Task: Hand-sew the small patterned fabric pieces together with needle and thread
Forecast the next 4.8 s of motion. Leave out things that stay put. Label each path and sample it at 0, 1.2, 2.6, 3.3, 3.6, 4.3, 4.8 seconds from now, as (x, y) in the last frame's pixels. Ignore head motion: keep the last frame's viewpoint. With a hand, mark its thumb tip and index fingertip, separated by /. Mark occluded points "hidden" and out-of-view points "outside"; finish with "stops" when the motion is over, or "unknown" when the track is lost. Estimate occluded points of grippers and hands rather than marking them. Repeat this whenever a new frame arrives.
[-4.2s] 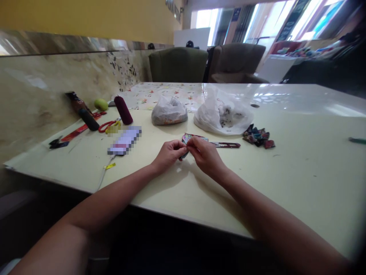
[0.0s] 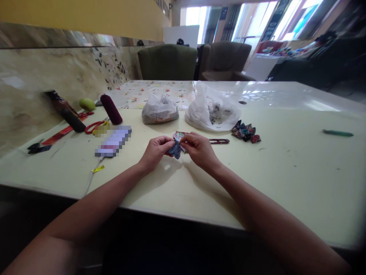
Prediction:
small dark blue patterned fabric piece: (175, 150) (176, 153) (164, 142) (162, 138) (173, 145) (175, 143) (176, 145)
sewing needle with thread: (178, 142) (178, 143) (262, 105) (171, 157) (171, 159) (171, 165) (170, 169)
left hand: (177, 142)/(176, 144) (176, 144)/(175, 146) (164, 137)/(162, 138) (160, 132)/(159, 134) (174, 139)/(171, 142) (176, 141)/(174, 144) (177, 143)/(174, 140)
right hand: (183, 143)/(180, 146) (179, 145)/(179, 145) (258, 102)/(266, 103) (174, 158)/(174, 160) (177, 146)/(179, 149) (177, 143)/(181, 151) (178, 145)/(182, 150)

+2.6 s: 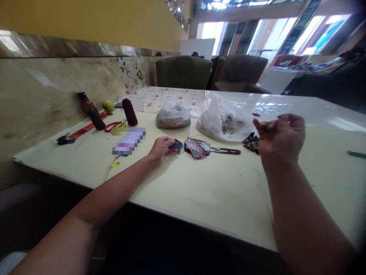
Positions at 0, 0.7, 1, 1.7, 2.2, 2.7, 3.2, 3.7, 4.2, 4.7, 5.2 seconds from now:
small dark blue patterned fabric piece: (176, 146) (175, 142) (185, 150) (188, 147) (188, 150) (187, 154) (185, 151) (185, 150) (186, 150) (185, 147) (187, 150)
sewing needle with thread: (278, 119) (182, 160) (182, 163) (181, 170) (180, 175) stops
left hand: (176, 141)/(175, 142) (173, 136)/(172, 138) (186, 144)/(183, 146) (189, 146)/(186, 149) (189, 148)/(186, 145) (191, 151)/(187, 151) (190, 152)/(187, 154) (192, 156)/(188, 157) (190, 153)/(191, 154) (188, 151)/(186, 153) (190, 153)/(191, 154)
right hand: (274, 116)/(283, 118) (186, 162)/(186, 163) (189, 151)/(190, 154) (190, 148)/(192, 156) (190, 150)/(193, 155) (190, 151)/(194, 156) (192, 149)/(194, 155) (190, 152)/(192, 155) (191, 149)/(194, 155) (188, 153)/(188, 156) (192, 150)/(191, 150)

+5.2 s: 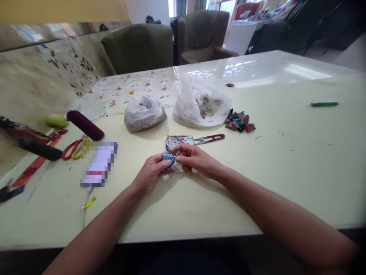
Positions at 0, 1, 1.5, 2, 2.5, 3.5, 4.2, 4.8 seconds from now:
left hand: (173, 161)/(175, 161) (174, 168)/(177, 167) (173, 161)/(168, 163) (172, 160)/(166, 162) (169, 161)/(164, 163) (175, 161)/(171, 157) (165, 163)/(163, 161) (162, 160)/(160, 159)
right hand: (174, 158)/(173, 156) (173, 163)/(177, 164) (171, 162)/(177, 165) (173, 161)/(177, 165) (174, 165)/(177, 168) (177, 160)/(179, 163) (175, 164)/(173, 169) (171, 168)/(172, 171)

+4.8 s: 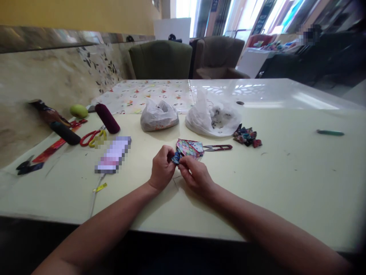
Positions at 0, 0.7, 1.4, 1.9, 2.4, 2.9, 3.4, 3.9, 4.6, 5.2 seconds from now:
small dark blue patterned fabric piece: (177, 157) (179, 160) (178, 160) (181, 156) (183, 152) (181, 161) (169, 148) (173, 148) (143, 136) (150, 137)
left hand: (173, 158)/(172, 157) (179, 158)/(176, 155) (180, 159)/(173, 159) (180, 154)/(176, 151) (185, 155)/(179, 157) (183, 154)/(179, 156) (168, 143)/(164, 146) (171, 144)/(167, 148) (139, 133)/(137, 135) (149, 132)/(146, 134)
right hand: (182, 166)/(182, 169) (184, 159)/(187, 166) (183, 160)/(188, 168) (185, 155)/(189, 162) (187, 152)/(190, 157) (184, 157)/(191, 163) (181, 165)/(183, 168) (179, 166)/(177, 170) (239, 148)/(239, 150) (334, 184)/(342, 186)

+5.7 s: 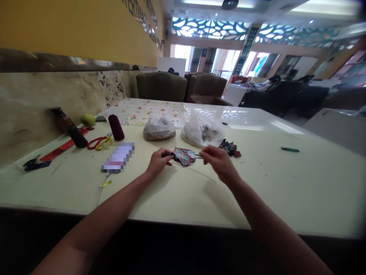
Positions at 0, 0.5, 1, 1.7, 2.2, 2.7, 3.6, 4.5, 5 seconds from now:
small dark blue patterned fabric piece: (171, 156) (176, 161) (178, 162) stops
sewing needle with thread: (198, 155) (181, 160) stops
left hand: (176, 156)/(173, 155) (179, 161)/(179, 161) (180, 162)/(181, 162) stops
right hand: (199, 153)/(201, 157) (185, 161)/(184, 164) (186, 161)/(184, 164) (184, 163)/(183, 166) (185, 162)/(185, 165) stops

